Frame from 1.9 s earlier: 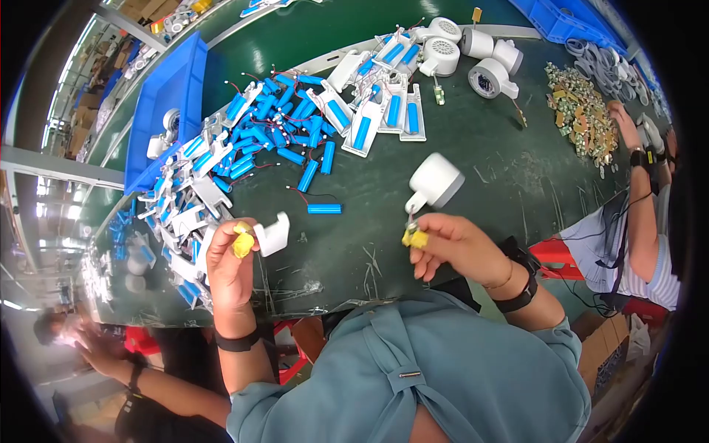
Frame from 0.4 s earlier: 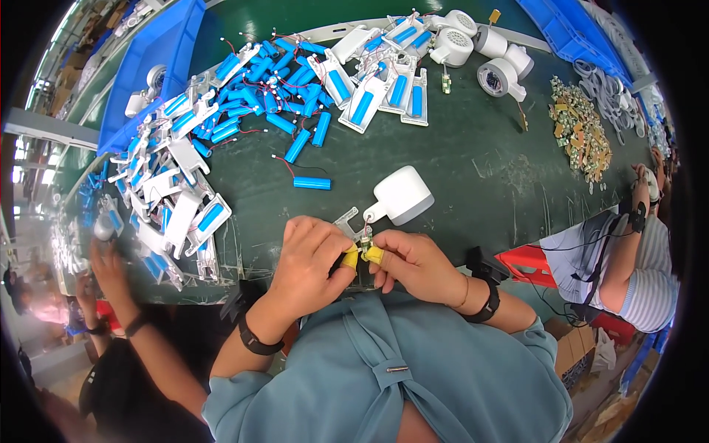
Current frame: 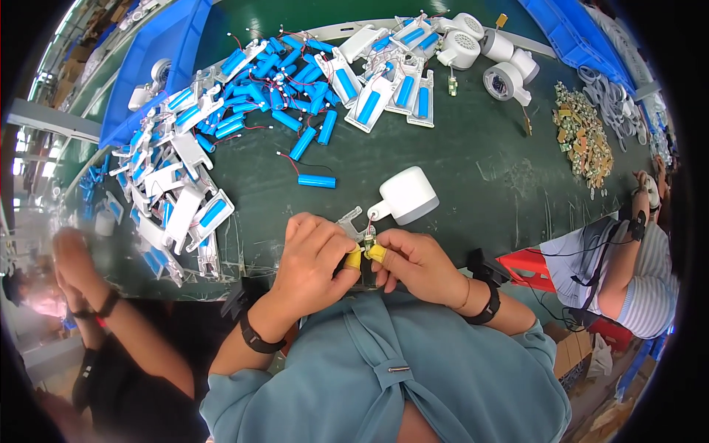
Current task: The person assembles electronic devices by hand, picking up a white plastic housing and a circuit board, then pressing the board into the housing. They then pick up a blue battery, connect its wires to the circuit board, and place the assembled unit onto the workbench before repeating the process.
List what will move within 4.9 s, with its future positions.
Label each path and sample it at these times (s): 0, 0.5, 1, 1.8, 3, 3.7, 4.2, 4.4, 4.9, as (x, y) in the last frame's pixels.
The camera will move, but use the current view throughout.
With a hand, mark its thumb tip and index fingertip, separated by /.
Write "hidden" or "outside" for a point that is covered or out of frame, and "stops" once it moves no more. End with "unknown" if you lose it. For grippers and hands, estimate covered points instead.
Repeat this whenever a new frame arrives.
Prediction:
white round fan housing with circuit board: (408, 195) (408, 196) (408, 196) (411, 193) (408, 191) (394, 188) (390, 193) (398, 191) (286, 208)
white handle shell with blue battery: (348, 224) (346, 220) (355, 226) (342, 219) (334, 229) (329, 250) (318, 256) (324, 257) (253, 238)
left hand: (346, 262)/(350, 249) (346, 262)/(355, 249) (348, 259)/(351, 247) (348, 253)/(352, 237) (358, 247)/(355, 231) (349, 242)/(350, 230) (338, 240)/(336, 227) (340, 240)/(337, 227) (220, 216)/(234, 220)
right hand: (380, 253)/(371, 257) (379, 254)/(373, 261) (378, 254)/(370, 264) (375, 250)/(375, 253) (365, 252)/(373, 240) (355, 254)/(367, 248) (378, 257)/(380, 253) (386, 249)/(384, 248) (395, 260)/(389, 257)

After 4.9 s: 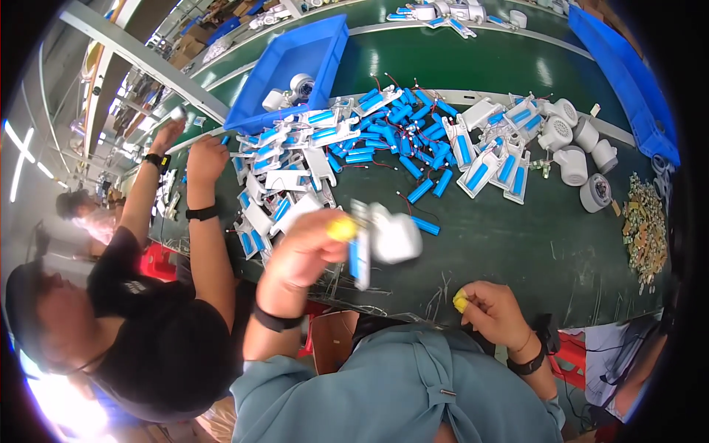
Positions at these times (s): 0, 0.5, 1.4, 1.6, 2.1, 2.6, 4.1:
white round fan housing with circuit board: (394, 237) (234, 170) hidden hidden hidden hidden hidden
white round fan housing with circuit board: (595, 193) (595, 193) (595, 193) (595, 193) (589, 195) (497, 232) (493, 231)
white handle shell with blue battery: (358, 253) (235, 195) hidden hidden hidden hidden hidden
white handle shell with blue battery: (327, 221) (327, 221) (331, 217) (344, 230) (384, 262) (384, 262) (366, 248)
white handle shell with blue battery: (299, 214) (299, 214) hidden hidden (379, 224) (352, 195) (377, 184)
left hand: (344, 225)/(352, 232) (210, 171)/(214, 166) (326, 237)/(340, 209) (332, 245)/(346, 219) (338, 259)/(348, 233) (334, 207)/(336, 191) (327, 247)/(330, 234)
right hand: (465, 308)/(461, 304) (467, 303)/(463, 299) (494, 285)/(490, 278) (602, 213)/(607, 196) (596, 227)/(596, 226) (479, 290)/(467, 281) (474, 296)/(466, 286)

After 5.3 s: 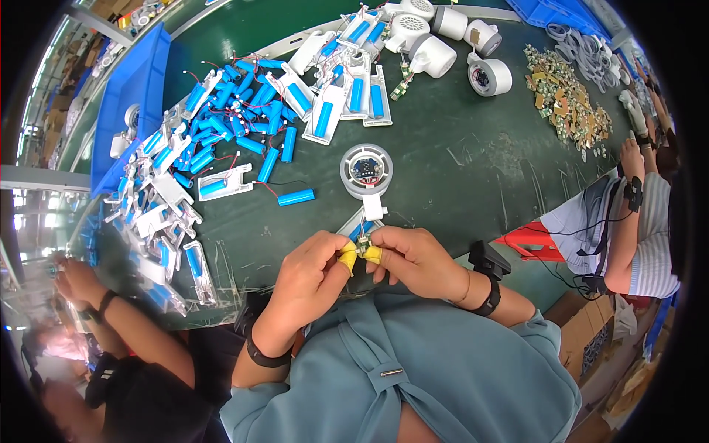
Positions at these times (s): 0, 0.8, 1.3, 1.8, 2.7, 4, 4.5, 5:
white round fan housing with circuit board: (367, 171) (347, 171) (347, 168) (366, 165) (355, 190) (64, 264) (109, 258) hidden
white handle shell with blue battery: (354, 229) (335, 219) (322, 213) (342, 212) (326, 233) (113, 275) hidden hidden
white handle shell with blue battery: (197, 269) (197, 269) (197, 269) (197, 269) (197, 269) (197, 269) (197, 269) (222, 268)
left hand: (342, 261)/(347, 247) (314, 242)/(315, 236) (315, 244)/(318, 239) (325, 247)/(338, 227) (310, 270)/(326, 249) (74, 246)/(72, 244) (134, 257)/(124, 242) (228, 295)/(232, 281)
right hand: (380, 253)/(370, 254) (340, 250)/(347, 243) (335, 253)/(341, 243) (366, 243)/(353, 249) (397, 226)/(395, 192) (395, 205)/(392, 175) (398, 203)/(394, 176) (452, 138)/(454, 109)

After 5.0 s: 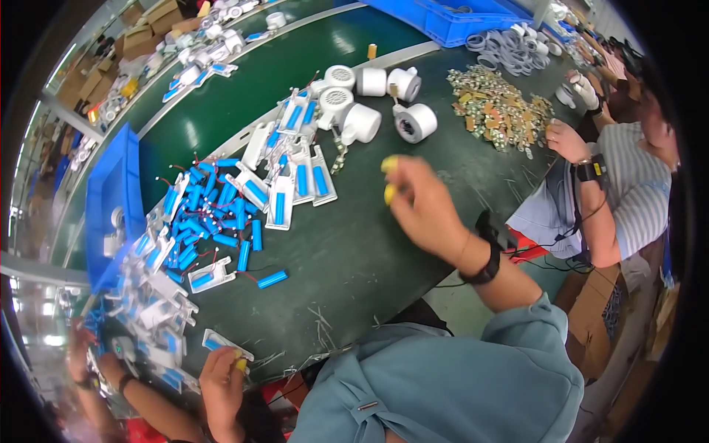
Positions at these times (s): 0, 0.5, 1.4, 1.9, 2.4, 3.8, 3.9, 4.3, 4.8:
white round fan housing with circuit board: (415, 122) (421, 132) (336, 277) (339, 275) (339, 273) (339, 272) (337, 273) (326, 275) (323, 276)
white handle shell with blue battery: (225, 346) (260, 332) (279, 326) (278, 328) (275, 326) (275, 313) stops
left hand: (235, 368)/(236, 356) (268, 343)/(268, 330) (312, 341)/(305, 331) (318, 345)/(309, 332) (316, 342)/(307, 328) (319, 333)/(310, 318) (318, 332)/(308, 317) (307, 331)/(302, 319) (303, 332)/(299, 320)
right hand: (396, 193)/(390, 167) (396, 106)/(394, 109) (338, 332)/(333, 340) (336, 329)/(335, 339) (337, 331)/(334, 329) (327, 337)/(325, 322) (325, 338)/(326, 325) (315, 341)/(321, 326) (312, 341)/(317, 328)

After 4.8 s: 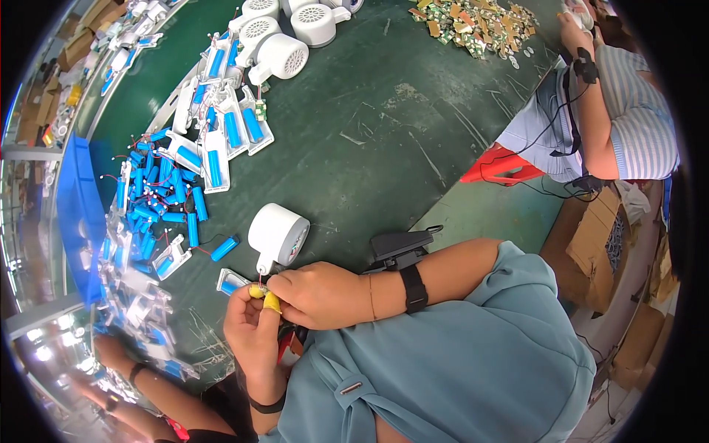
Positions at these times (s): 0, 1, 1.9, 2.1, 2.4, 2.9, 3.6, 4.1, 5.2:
white round fan housing with circuit board: (278, 234) (124, 319) hidden hidden hidden hidden hidden hidden hidden
white round fan housing with circuit board: (282, 56) (282, 56) (282, 56) (282, 56) (286, 52) (296, 100) (293, 205) (289, 217) (287, 216)
white handle shell with blue battery: (234, 286) (118, 349) hidden hidden hidden hidden hidden hidden hidden
white handle shell with blue battery: (171, 258) (171, 258) (195, 273) (214, 292) (229, 303) (259, 324) (299, 299) hidden (251, 309)
left hand: (270, 301)/(263, 288) (99, 359)/(103, 351) (186, 261)/(184, 249) (204, 282)/(203, 270) (222, 295)/(220, 286) (246, 309)/(246, 299) (290, 297)/(287, 283) stops
right hand: (280, 310)/(282, 294) (321, 285)/(313, 281) (317, 156)/(306, 146) (272, 96)/(274, 81) (282, 91)/(291, 94) (353, 140)/(335, 147) (310, 276)/(307, 286) (316, 285)/(314, 290) (309, 280)/(300, 275)

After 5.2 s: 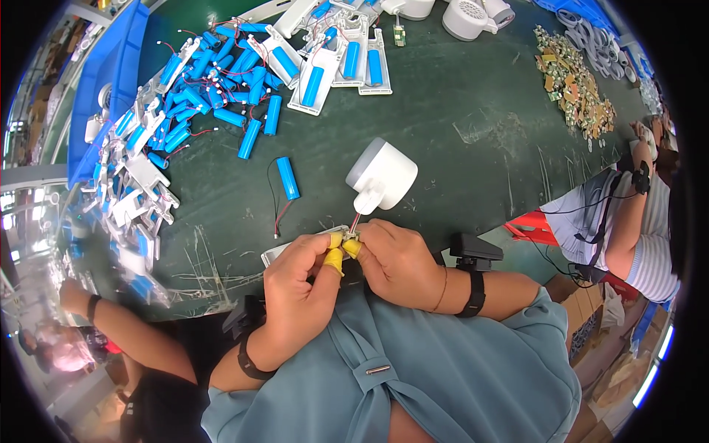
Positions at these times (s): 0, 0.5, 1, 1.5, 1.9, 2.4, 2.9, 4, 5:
white round fan housing with circuit board: (382, 174) (381, 174) (378, 173) (419, 172) (387, 202) (374, 227) (85, 230) hidden (81, 253)
white round fan housing with circuit board: (465, 18) (465, 18) (465, 18) (465, 18) (465, 18) (465, 18) (465, 18) (450, 68) (396, 126)
white handle shell with blue battery: (281, 255) (299, 247) (320, 238) (343, 227) (327, 235) (320, 254) (117, 240) hidden hidden
white handle shell with blue battery: hidden hidden hidden hidden hidden hidden hidden (217, 239) (262, 257)
left hand: (331, 260)/(334, 241) (337, 255)/(336, 235) (330, 247)/(332, 231) (307, 205)/(318, 214) (329, 265)/(331, 249) (380, 286)/(383, 276) (74, 247)/(85, 253) (230, 270)/(232, 254) (236, 233)/(239, 224)
right hand: (359, 248)/(353, 238) (351, 257)/(356, 244) (341, 256)/(350, 244) (355, 259)/(357, 247) (375, 236)/(395, 159) (384, 244)/(392, 188) (382, 243)/(367, 198) (481, 85)/(484, 55) (409, 208)/(377, 186)

